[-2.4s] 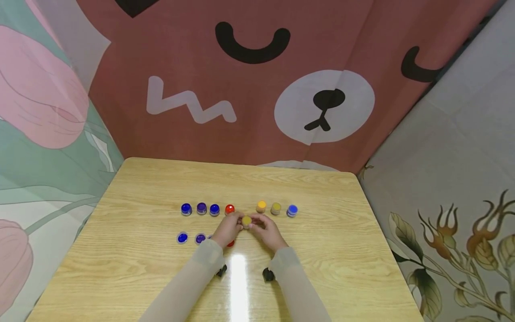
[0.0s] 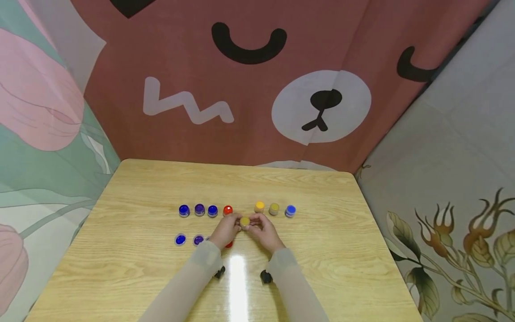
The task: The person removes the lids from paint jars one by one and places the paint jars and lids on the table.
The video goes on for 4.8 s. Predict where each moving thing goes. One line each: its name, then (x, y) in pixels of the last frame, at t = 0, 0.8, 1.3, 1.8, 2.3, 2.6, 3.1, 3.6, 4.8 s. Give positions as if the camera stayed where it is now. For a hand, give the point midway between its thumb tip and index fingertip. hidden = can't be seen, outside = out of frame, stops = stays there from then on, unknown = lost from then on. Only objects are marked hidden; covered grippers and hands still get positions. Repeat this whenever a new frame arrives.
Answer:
olive-yellow jar lid: (245, 221) (245, 221) (244, 221) (244, 221) (244, 221) (244, 220) (245, 221) (244, 220) (255, 220)
right hand: (249, 224) (249, 222) (250, 221) (249, 222) (248, 222) (248, 222) (253, 219) (246, 224) (259, 216)

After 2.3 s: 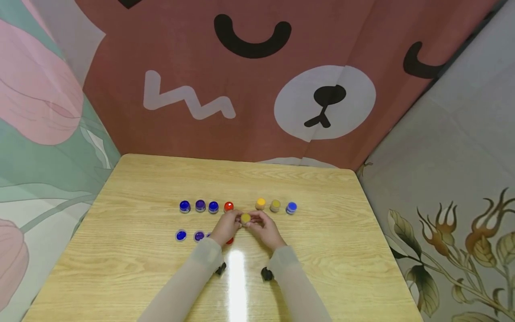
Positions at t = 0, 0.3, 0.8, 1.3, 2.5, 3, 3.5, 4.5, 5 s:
olive-yellow paint jar: (245, 220) (245, 220) (246, 220) (245, 221) (246, 216) (247, 212) (248, 210) stops
olive-yellow jar lid: (245, 217) (245, 217) (246, 217) (245, 217) (256, 217) (250, 232) (245, 239) stops
left hand: (244, 220) (244, 220) (244, 220) (245, 221) (248, 219) (247, 215) (249, 212) (242, 206) (245, 205)
right hand: (249, 219) (249, 219) (255, 216) (247, 221) (260, 213) (253, 227) (248, 234) (245, 236) (256, 230)

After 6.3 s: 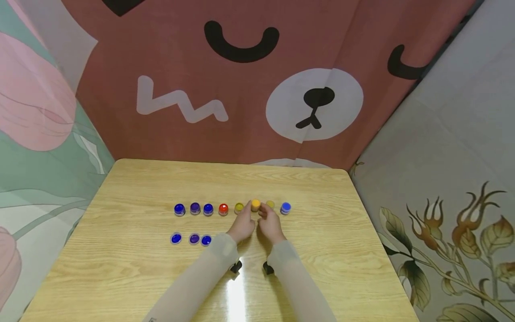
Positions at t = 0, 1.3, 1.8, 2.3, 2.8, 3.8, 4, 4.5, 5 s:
bright yellow paint jar: (255, 207) (255, 218) stops
bright yellow jar lid: (256, 203) (255, 215) stops

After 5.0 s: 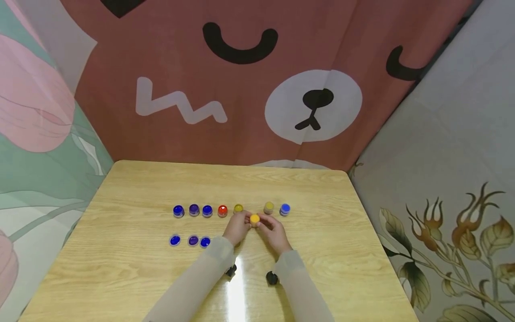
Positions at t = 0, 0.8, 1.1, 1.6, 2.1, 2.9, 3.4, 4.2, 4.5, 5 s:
bright yellow paint jar: (254, 221) (254, 221) (254, 220) (255, 221) (253, 220) (254, 221) (254, 220) (255, 214) (254, 211) (252, 208)
bright yellow jar lid: (254, 218) (254, 218) (254, 217) (255, 217) (253, 217) (255, 218) (266, 223) (254, 243) stops
right hand: (259, 219) (259, 219) (259, 218) (263, 216) (257, 220) (262, 215) (271, 219) (257, 237) stops

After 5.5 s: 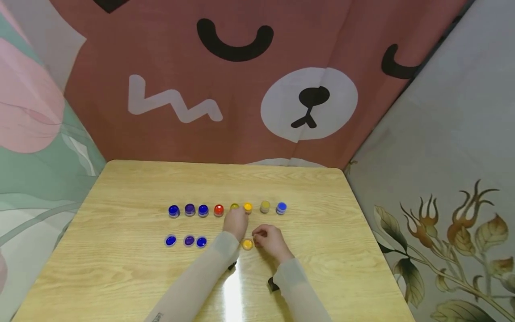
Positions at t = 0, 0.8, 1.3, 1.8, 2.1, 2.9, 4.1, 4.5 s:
olive-yellow paint jar with lid: (265, 207) (265, 207) (266, 207) (267, 217) (268, 221) stops
left hand: (247, 216) (262, 214) (261, 214) (262, 219) (265, 221) (268, 220) stops
right hand: (256, 236) (274, 214) (273, 213) (274, 220) (274, 224) stops

